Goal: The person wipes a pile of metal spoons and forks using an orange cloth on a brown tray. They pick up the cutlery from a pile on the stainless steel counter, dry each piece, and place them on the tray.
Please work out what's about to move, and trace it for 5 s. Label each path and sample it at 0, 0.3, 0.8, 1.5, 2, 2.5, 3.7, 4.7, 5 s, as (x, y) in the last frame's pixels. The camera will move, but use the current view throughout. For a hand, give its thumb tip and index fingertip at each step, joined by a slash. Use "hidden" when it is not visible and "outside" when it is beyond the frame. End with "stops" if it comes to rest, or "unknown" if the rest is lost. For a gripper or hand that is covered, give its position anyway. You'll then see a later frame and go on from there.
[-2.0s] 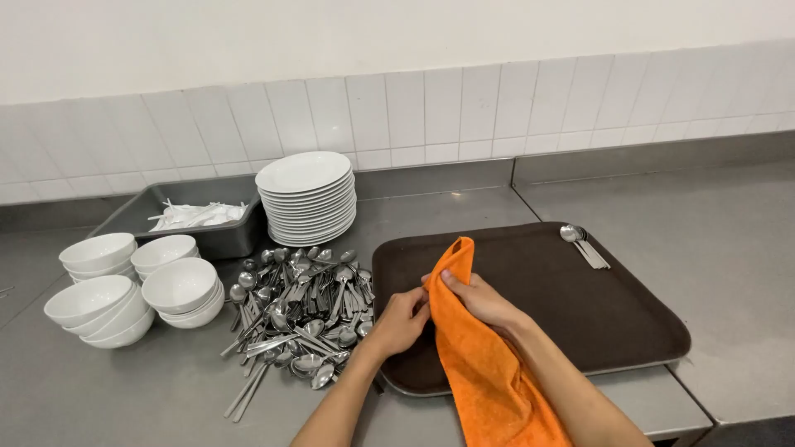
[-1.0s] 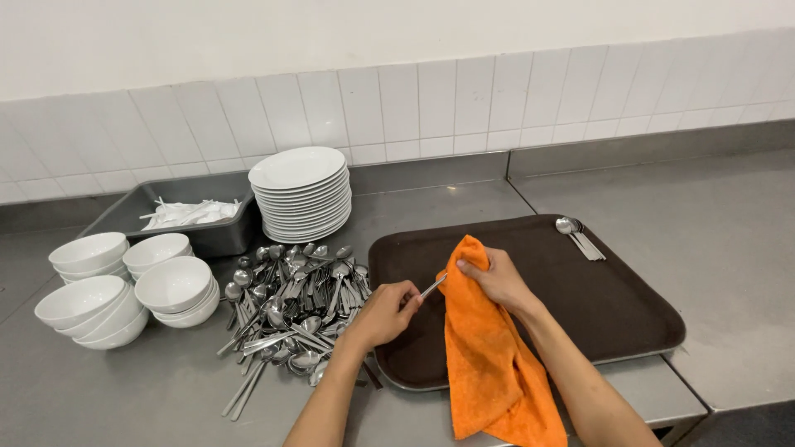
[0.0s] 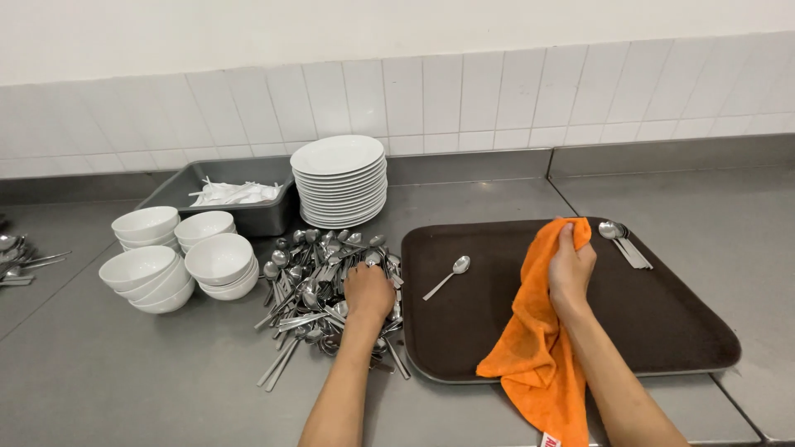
orange cloth: (543, 335) (540, 337) (535, 338) (529, 358) (531, 356) (528, 348) (528, 347) (520, 340) (520, 358)
small metal spoon: hidden hidden (371, 234) (463, 276) (470, 272) (463, 261) (473, 273) (483, 269) (457, 274)
left hand: (388, 281)/(379, 282) (382, 281)/(377, 285) (362, 243)/(367, 245) (442, 263)/(442, 255) (444, 262)/(438, 253) (438, 260)/(433, 253) (453, 287)/(460, 290) (468, 284)/(465, 298) (432, 256)/(436, 264)
right hand: (565, 224)/(553, 222) (552, 228)/(540, 225) (550, 229)/(535, 221) (468, 287)/(479, 300) (484, 275)/(491, 288) (491, 252)/(516, 224) (499, 252)/(497, 255) (511, 242)/(510, 242) (476, 291)/(488, 306)

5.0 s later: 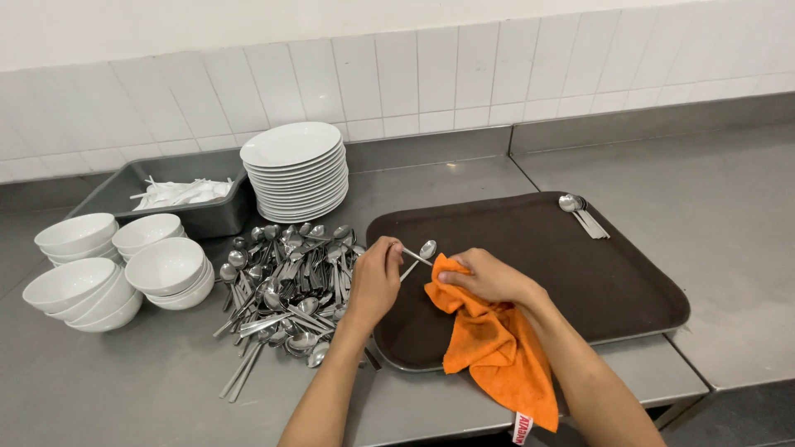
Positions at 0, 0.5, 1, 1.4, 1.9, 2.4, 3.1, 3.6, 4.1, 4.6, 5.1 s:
orange cloth: (491, 338) (487, 330) (487, 323) (494, 337) (486, 337) (495, 323) (501, 322) (503, 321) (495, 319) (492, 327) (493, 332)
small metal spoon: (424, 261) (453, 243) (453, 259) (422, 257) (436, 236) (432, 257) (393, 278) stops
round metal spoon: hidden hidden hidden hidden hidden hidden hidden hidden (404, 251) (420, 258) (423, 261)
left hand: (396, 245)/(401, 253) (439, 276)/(440, 292) (444, 277)/(441, 296) (396, 244)/(402, 253) (430, 270)/(429, 286) (419, 266)/(420, 280) (390, 267)/(383, 262) (337, 275)/(337, 279) (399, 256)/(403, 251) (420, 262)/(423, 257) (424, 266)/(425, 264)
right hand: (444, 276)/(457, 290) (451, 237)/(447, 252) (479, 228)/(477, 230) (452, 265)/(468, 280) (430, 258)/(436, 275) (466, 235)/(467, 241) (489, 232)/(490, 238) (483, 237)/(484, 241) (482, 213)/(460, 212) (457, 239)/(452, 252) (438, 256)/(426, 258)

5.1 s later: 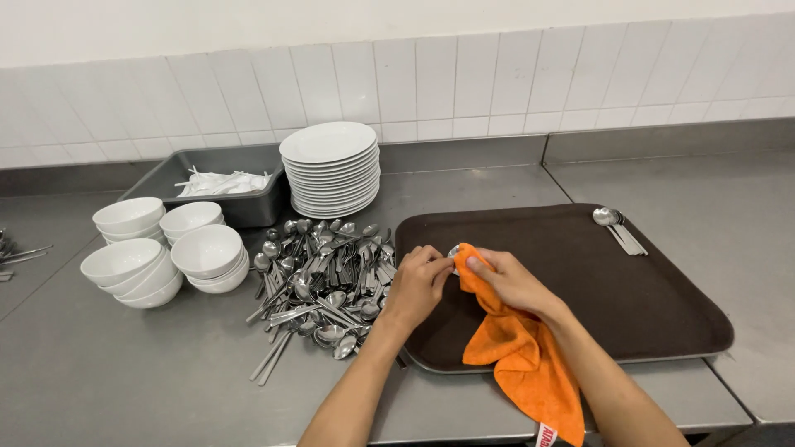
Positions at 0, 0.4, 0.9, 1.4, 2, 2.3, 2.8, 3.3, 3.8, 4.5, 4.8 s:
round metal spoon: (452, 264) (462, 267) (466, 266) (466, 266) (453, 264) (465, 267) (471, 267) (486, 261) (488, 262) (462, 258) (477, 257)
left hand: (452, 269)/(454, 267) (456, 269)/(457, 269) (453, 270)/(455, 268) (452, 271)/(455, 268) (449, 272)/(452, 268) (455, 271)/(455, 270) (453, 272)/(457, 269) (465, 281)/(466, 297) (471, 278)/(468, 299) (433, 248)/(435, 261) (454, 279)/(456, 290)
right hand: (468, 260)/(455, 261) (480, 263)/(493, 286) (475, 266)/(488, 287) (510, 223)/(497, 212) (473, 261)/(457, 251) (482, 277)/(470, 278) (475, 268)/(484, 284) (514, 224)/(506, 246) (502, 230)/(491, 235) (477, 276)/(475, 266) (498, 229)/(507, 211)

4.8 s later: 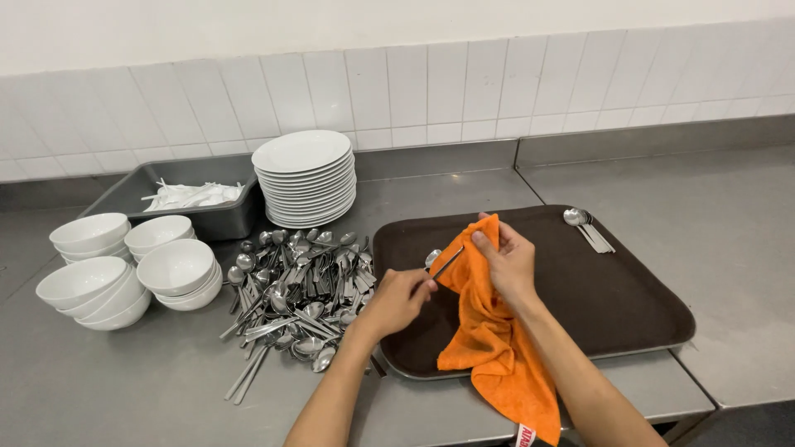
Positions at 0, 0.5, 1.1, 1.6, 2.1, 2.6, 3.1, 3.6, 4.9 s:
orange cloth: (492, 333) (487, 336) (497, 345) (503, 333) (508, 331) (508, 332) (504, 330) (503, 346) (523, 322)
round metal spoon: (448, 262) (461, 268) (449, 263) (438, 277) (437, 284) stops
round metal spoon: hidden hidden hidden hidden hidden (342, 243) (443, 291) (432, 277) (431, 278)
left hand: (432, 284)/(434, 295) (446, 285)/(441, 303) (407, 257)/(408, 268) (394, 276)/(394, 285) (358, 283)/(343, 283) (344, 256)/(342, 253) (441, 293)/(439, 292) (434, 278)/(433, 277) (428, 280)/(429, 279)
right hand: (473, 233)/(481, 215) (481, 237)/(473, 248) (459, 275)/(485, 294) (499, 229)/(503, 241) (485, 238)/(490, 246) (485, 240)/(487, 250) (517, 216)/(499, 200) (455, 279)/(451, 278) (562, 212)/(554, 225)

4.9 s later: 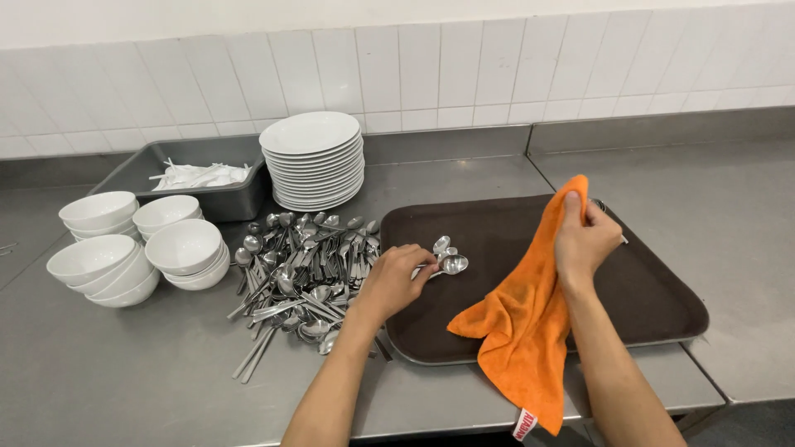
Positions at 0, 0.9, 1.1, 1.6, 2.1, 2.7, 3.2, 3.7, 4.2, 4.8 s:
orange cloth: (528, 313) (508, 331) (509, 333) (511, 324) (494, 332) (501, 325) (503, 321) (504, 324) stops
round metal spoon: (436, 266) (436, 265) (440, 261) (449, 251) (471, 239) (463, 251) (464, 250) (461, 264) (459, 256) (450, 252)
left hand: (433, 268)/(435, 266) (434, 265)/(435, 267) (437, 266)/(436, 270) (430, 262)/(430, 277) (448, 267)/(444, 288) (443, 263)/(441, 283) (441, 266)/(440, 287) (446, 275)/(443, 294) (430, 260)/(427, 279) (427, 247)/(427, 260)
right hand: (573, 201)/(564, 215) (459, 262)/(453, 257) (460, 266)/(462, 275) (479, 230)/(475, 215) (453, 251)/(452, 266) (489, 231)/(486, 231) (492, 222)/(510, 210) (479, 227)/(479, 250) (485, 244)/(481, 231) (479, 260)/(476, 254)

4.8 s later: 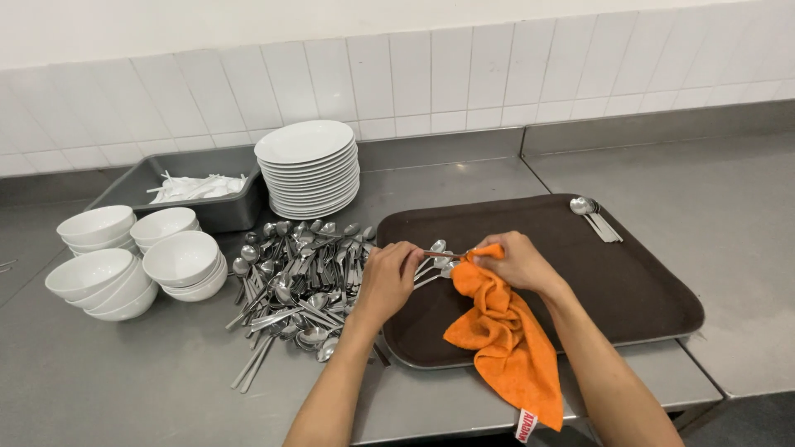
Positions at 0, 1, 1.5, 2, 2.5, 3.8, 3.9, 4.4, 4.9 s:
orange cloth: (502, 329) (502, 325) (502, 321) (506, 320) (576, 300) (529, 315) (529, 316) (530, 316) (505, 306)
round metal spoon: (446, 255) (457, 252) (450, 255) (432, 283) stops
metal spoon: hidden hidden hidden hidden hidden (436, 249) (437, 248) (449, 261) (457, 258)
left hand: (422, 251)/(422, 264) (439, 268)/(441, 284) (419, 262)/(419, 274) (356, 274)/(348, 273) (357, 277)/(349, 272) (421, 248)/(420, 245) (420, 247)/(420, 244) (426, 274)/(435, 279) (445, 276)/(448, 292)
right hand: (475, 262)/(472, 256) (480, 239)/(502, 203) (496, 221)/(501, 214) (507, 240)/(512, 237) (676, 189)/(667, 189) (459, 258)/(464, 226) (456, 257)/(455, 240) (472, 247)/(471, 248) (479, 221)/(457, 230)

